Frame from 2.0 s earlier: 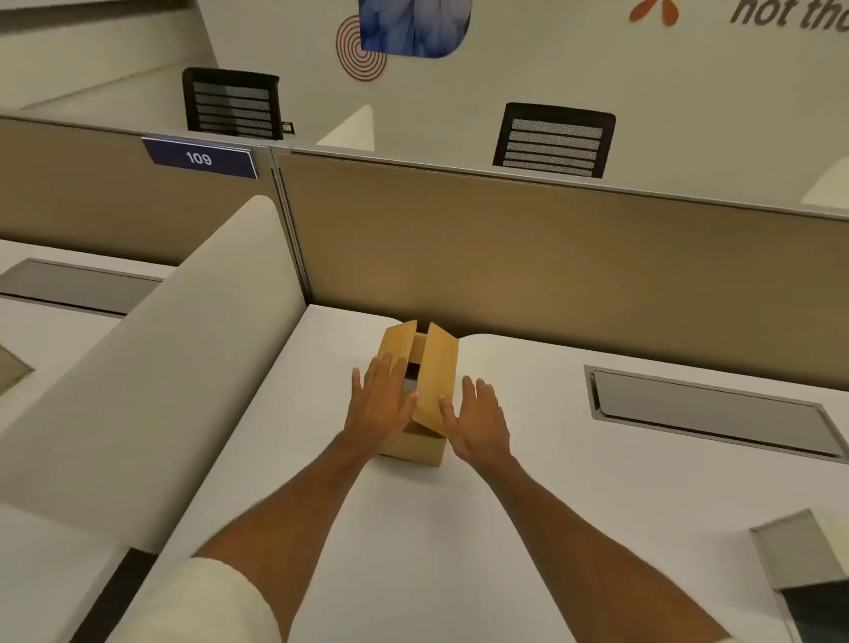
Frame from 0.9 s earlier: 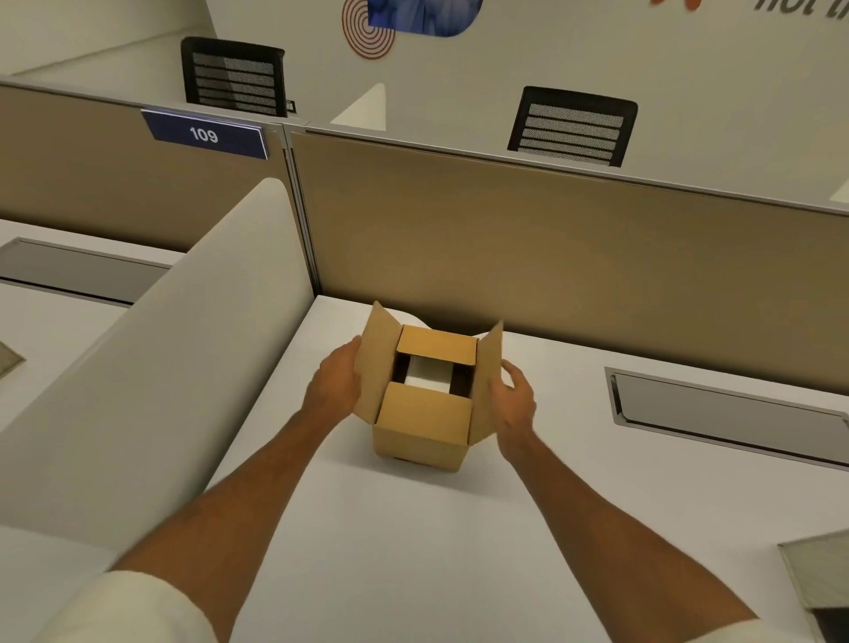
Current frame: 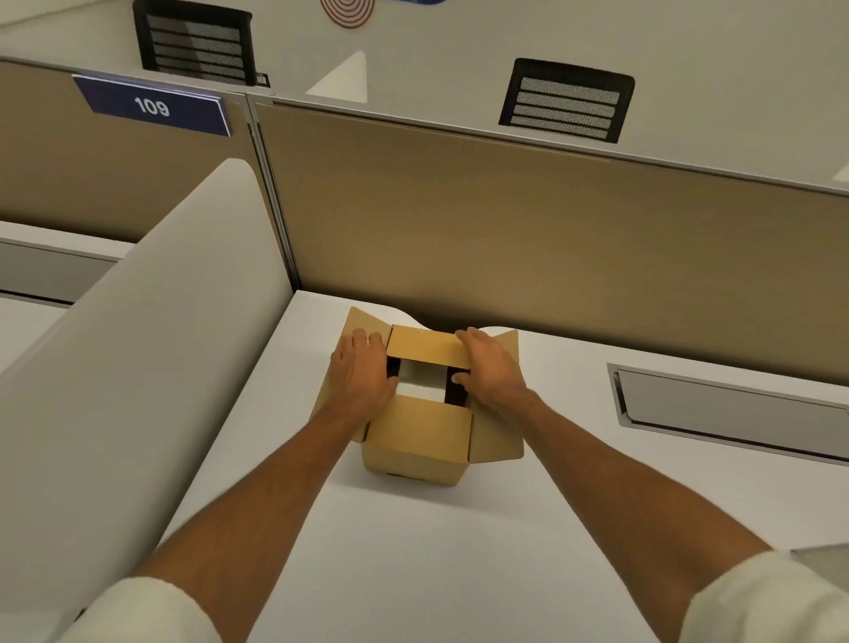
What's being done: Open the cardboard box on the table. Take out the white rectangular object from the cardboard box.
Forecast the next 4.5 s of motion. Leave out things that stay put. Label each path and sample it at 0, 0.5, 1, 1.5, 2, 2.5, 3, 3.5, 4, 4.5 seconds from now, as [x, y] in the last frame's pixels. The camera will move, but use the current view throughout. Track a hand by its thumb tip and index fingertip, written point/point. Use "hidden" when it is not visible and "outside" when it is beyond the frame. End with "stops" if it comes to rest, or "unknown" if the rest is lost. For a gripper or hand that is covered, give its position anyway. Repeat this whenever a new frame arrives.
brown cardboard box: [423, 406] [423, 404] [427, 403] [419, 419] [420, 412] [422, 414] [421, 412] [423, 413] [424, 420] [406, 397]
white stack of tissues: [422, 383] [422, 383] [422, 383] [422, 383] [422, 383] [414, 398] [411, 398] [406, 396] [412, 384] [530, 405]
left hand: [398, 371]/[377, 341] [400, 379]/[382, 330] [412, 425]/[393, 342] [409, 475]/[387, 363] [412, 476]/[382, 362] [412, 477]/[381, 363] [411, 477]/[380, 364] [411, 475]/[380, 365] [415, 475]/[375, 366] [425, 415]/[425, 396]
right hand: [453, 376]/[459, 334] [457, 360]/[460, 337] [468, 322]/[482, 313] [434, 354]/[451, 325] [414, 367]/[438, 346] [410, 396]/[433, 402] [404, 397]/[427, 403] [398, 395]/[418, 401] [401, 373]/[417, 369] [484, 356]/[491, 347]

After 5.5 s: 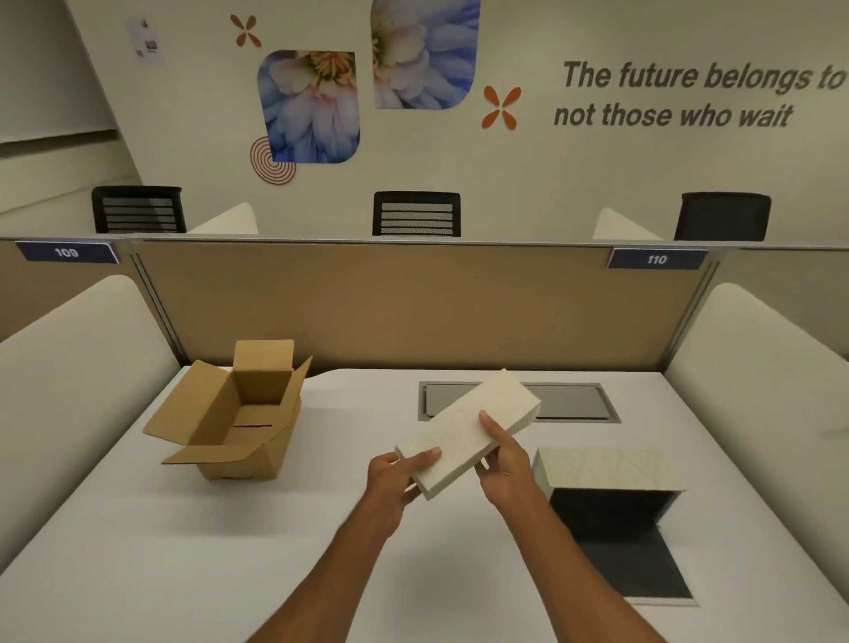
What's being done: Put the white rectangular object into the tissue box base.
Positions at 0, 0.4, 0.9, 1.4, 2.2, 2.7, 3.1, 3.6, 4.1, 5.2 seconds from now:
white stack of tissues: [468, 434] [500, 482] [575, 536] [633, 543] [626, 549] [629, 551] [639, 549] [626, 551] [622, 552] [640, 545]
left hand: [442, 462]/[428, 457] [463, 491]/[455, 486] [539, 540]/[514, 528] [604, 543]/[569, 539] [597, 552]/[554, 548] [594, 548]/[552, 544] [604, 535]/[574, 510] [599, 595]/[585, 513] [588, 586]/[579, 519] [633, 574]/[597, 498]
right hand: [480, 421]/[487, 422] [553, 460]/[552, 464] [622, 523]/[632, 528] [672, 528]/[687, 536] [658, 538]/[676, 550] [662, 542]/[687, 555] [662, 529]/[674, 510] [673, 601]/[635, 518] [671, 590]/[632, 520] [661, 568]/[649, 507]

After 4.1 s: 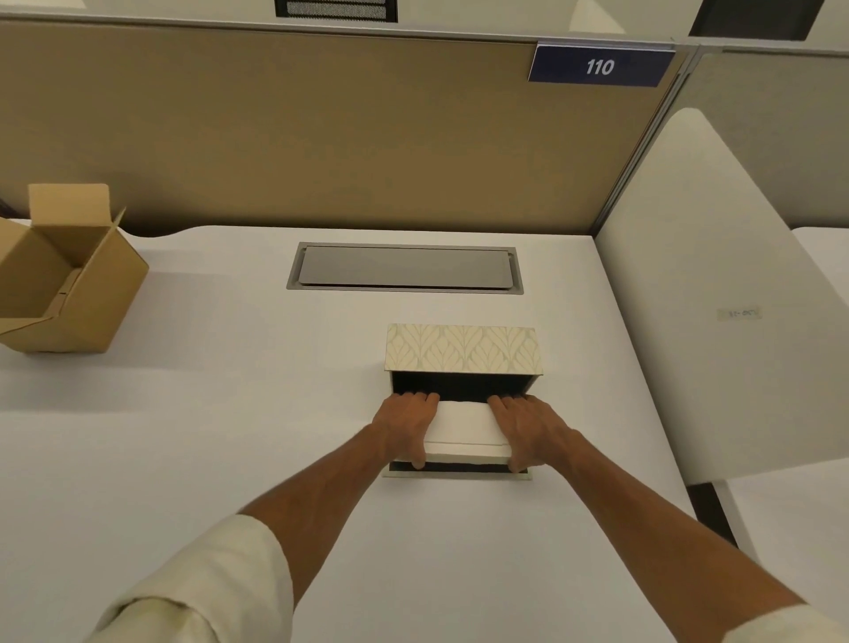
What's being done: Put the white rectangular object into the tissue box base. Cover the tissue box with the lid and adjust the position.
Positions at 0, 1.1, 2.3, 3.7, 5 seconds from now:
white stack of tissues: [464, 431] [468, 430] [461, 451] hidden hidden
patterned cream tissue box lid: [463, 357] [463, 357] [465, 401] [465, 421] [462, 431]
left hand: [420, 462]/[433, 397] [452, 458]/[442, 380] [377, 393]/[390, 410] [410, 420]/[398, 434] [392, 439]/[388, 456]
right hand: [506, 465]/[489, 399] [485, 452]/[500, 390] [531, 387]/[539, 412] [518, 431]/[516, 434] [530, 451]/[540, 459]

